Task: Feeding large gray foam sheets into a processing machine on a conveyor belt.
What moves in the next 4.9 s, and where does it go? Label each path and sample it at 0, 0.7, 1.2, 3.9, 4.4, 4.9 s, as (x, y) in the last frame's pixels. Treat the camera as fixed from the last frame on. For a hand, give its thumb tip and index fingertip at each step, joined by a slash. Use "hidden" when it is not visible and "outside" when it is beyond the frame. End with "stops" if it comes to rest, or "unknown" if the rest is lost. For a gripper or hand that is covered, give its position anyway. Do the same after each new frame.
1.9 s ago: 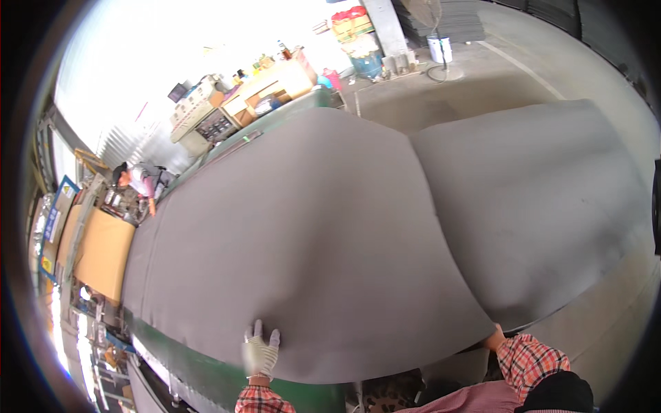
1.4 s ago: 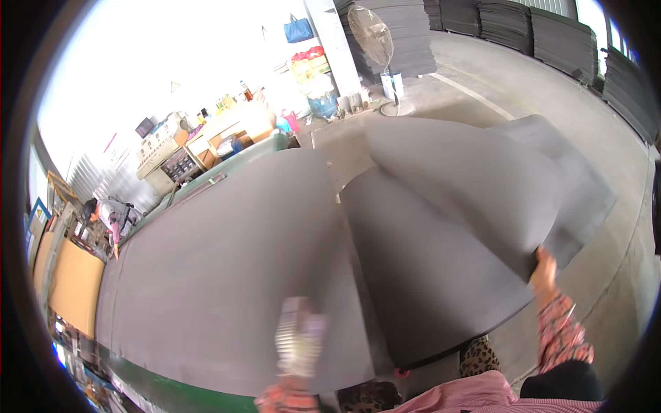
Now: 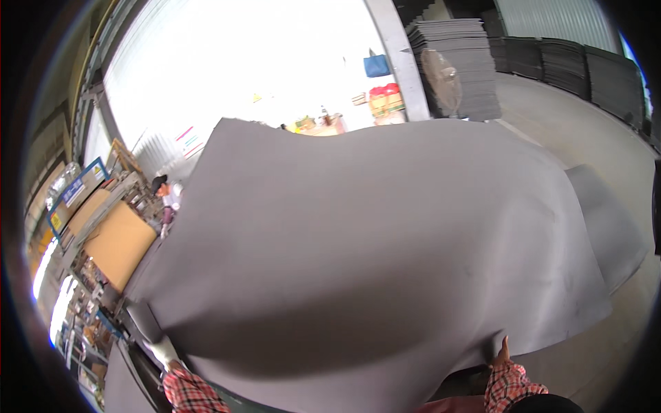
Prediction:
large gray foam sheet: (362, 248) (339, 270) (329, 269) (182, 254) stops
large gray foam sheet: (609, 227) (609, 227) (609, 227) (518, 151) (390, 207) (372, 266)
left hand: (163, 336)/(145, 336) (327, 392)/(341, 385) (295, 333)/(298, 332) (291, 100)/(288, 96) (208, 324)/(216, 311) (336, 341)/(347, 338)
right hand: (506, 332)/(495, 328) (477, 296)/(475, 297) (473, 319)/(468, 318) (585, 224)/(582, 193) (435, 291)/(424, 276) (414, 350)/(404, 340)

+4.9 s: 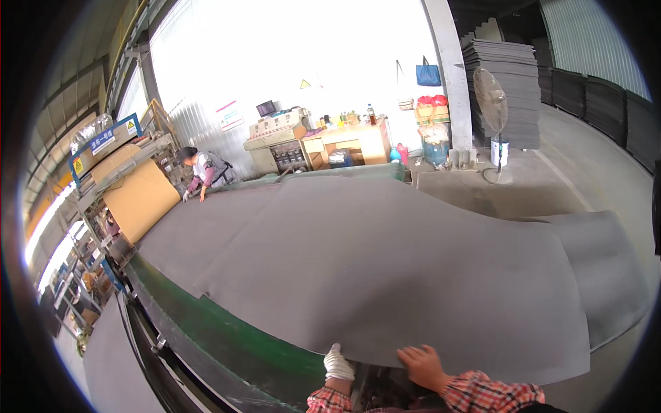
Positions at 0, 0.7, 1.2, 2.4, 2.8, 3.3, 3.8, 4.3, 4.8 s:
large gray foam sheet: (387, 274) (340, 277) (336, 276) (184, 227) stops
large gray foam sheet: (604, 274) (604, 274) (604, 274) (573, 227) (582, 233) (476, 187) (393, 249) (346, 279) (324, 268)
left hand: (334, 342)/(345, 341) (277, 333)/(278, 334) (322, 341)/(305, 325) (413, 318)/(434, 317) (447, 251)/(443, 247) (322, 101)/(338, 89) (199, 299)/(192, 291) (299, 357)/(283, 340) (286, 340)/(268, 328)
right hand: (411, 364)/(403, 352) (485, 365)/(494, 358) (493, 387)/(502, 375) (517, 339)/(520, 337) (531, 334)/(536, 325) (558, 302)/(555, 274) (421, 363)/(410, 356) (441, 387)/(434, 377) (390, 359)/(387, 356)

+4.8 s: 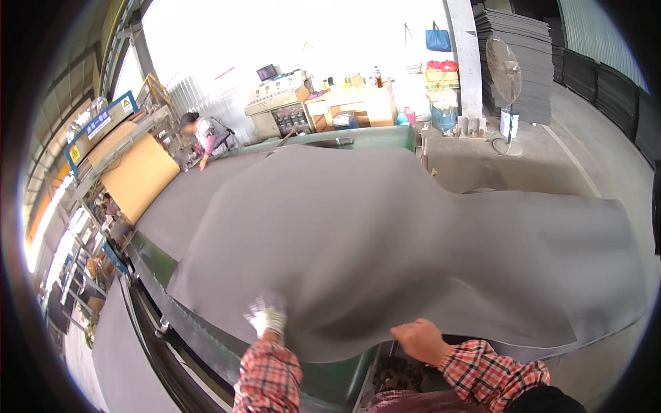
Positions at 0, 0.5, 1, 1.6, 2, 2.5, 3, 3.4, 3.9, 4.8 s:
large gray foam sheet: (346, 248) (348, 248) (374, 247) (207, 179) stops
large gray foam sheet: (604, 263) (604, 263) (604, 263) (548, 281) (561, 266) (584, 253) (559, 200) (458, 181) (419, 178) (377, 206)
left hand: (297, 318)/(278, 305) (290, 310)/(275, 295) (296, 300)/(279, 283) (448, 390)/(445, 384) (440, 355)/(430, 376) (462, 293)/(460, 294) (489, 85)/(486, 76) (220, 161)/(194, 127) (297, 308)/(296, 311) (336, 300)/(320, 282)
right hand: (408, 342)/(405, 339) (432, 351)/(425, 338) (468, 375)/(470, 377) (475, 384)/(474, 377) (487, 372)/(490, 366) (525, 349)/(529, 344) (622, 282)/(618, 282) (535, 278)/(526, 278) (398, 287)/(390, 288) (487, 320)/(471, 320)

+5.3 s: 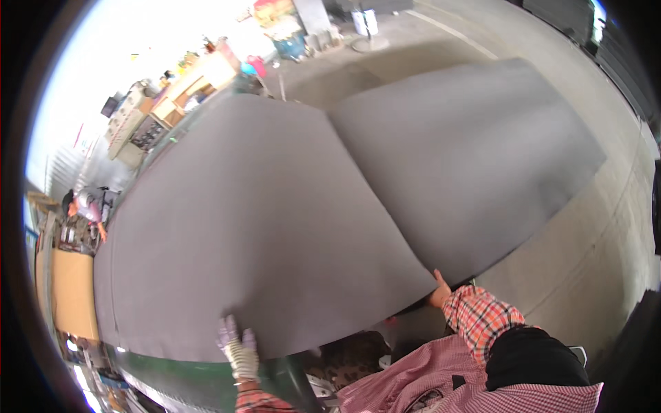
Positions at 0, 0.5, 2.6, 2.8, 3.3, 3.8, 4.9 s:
large gray foam sheet: (258, 227) (66, 305) (66, 305) (66, 305) (66, 305) (66, 305) hidden
large gray foam sheet: (470, 160) (458, 181) (248, 224) (257, 220) (238, 226) (214, 230) (253, 236)
large gray foam sheet: hidden hidden (543, 119) (543, 119) (543, 119) (543, 119) (449, 189)
left hand: (250, 334)/(231, 317) (352, 330)/(342, 314) (235, 350)/(218, 329) (258, 338)/(233, 315) (241, 319)/(218, 307) (240, 309)/(220, 297) (397, 338)/(393, 327)
right hand: (425, 296)/(420, 284) (443, 293)/(442, 290) (380, 298)/(366, 290) (369, 295)/(356, 286) (367, 309)/(353, 298) (283, 326)/(268, 318) (434, 296)/(429, 289)

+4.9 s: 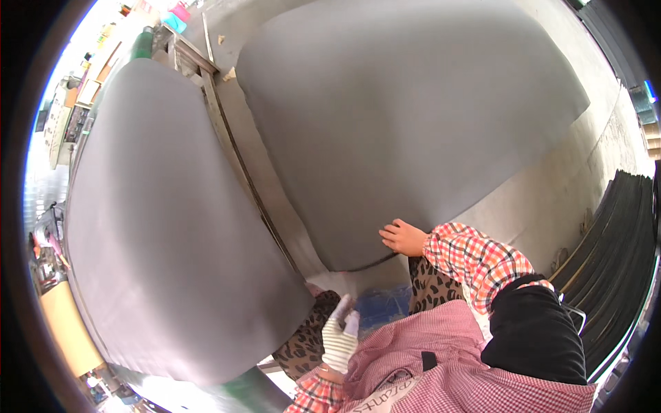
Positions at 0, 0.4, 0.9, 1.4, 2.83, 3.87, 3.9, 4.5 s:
large gray foam sheet: (403, 119) (389, 121) (558, 72) (97, 242) (123, 305) hidden hidden hidden
large gray foam sheet: hidden hidden hidden (637, 104) (637, 104) (410, 128) (409, 128) (587, 131)
left hand: (356, 315)/(349, 300) (329, 279)/(339, 288) (251, 176)/(259, 167) unknown
right hand: (394, 247)/(387, 239) (394, 248)/(393, 243) (447, 236)/(450, 232) (451, 283)/(465, 223) (322, 225)/(310, 230) (396, 256)/(395, 251) (393, 257)/(395, 253) (423, 229)/(425, 224)

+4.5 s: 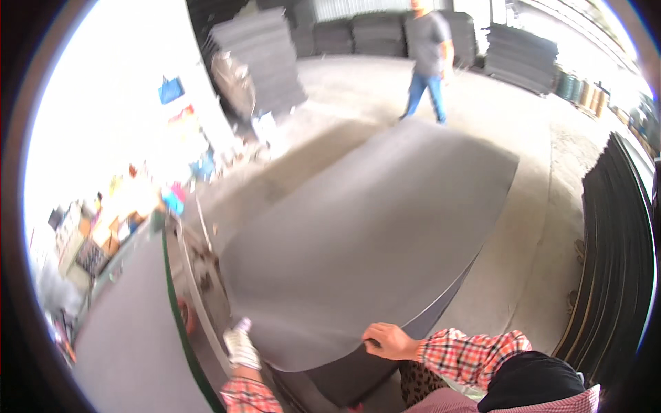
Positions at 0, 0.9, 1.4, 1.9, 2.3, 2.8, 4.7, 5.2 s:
large gray foam sheet: (372, 243) (157, 394) outside outside (190, 410) (164, 407) (122, 382) (122, 382)
large gray foam sheet: (351, 377) (351, 377) (351, 377) (351, 377) (351, 377) (351, 377) (350, 293) (197, 368)
right hand: (370, 339)/(369, 335) (355, 310)/(346, 310) outside/(296, 412) (392, 327)/(380, 331) (438, 310)/(430, 310) outside (385, 360)/(385, 358) (432, 295)/(433, 248)

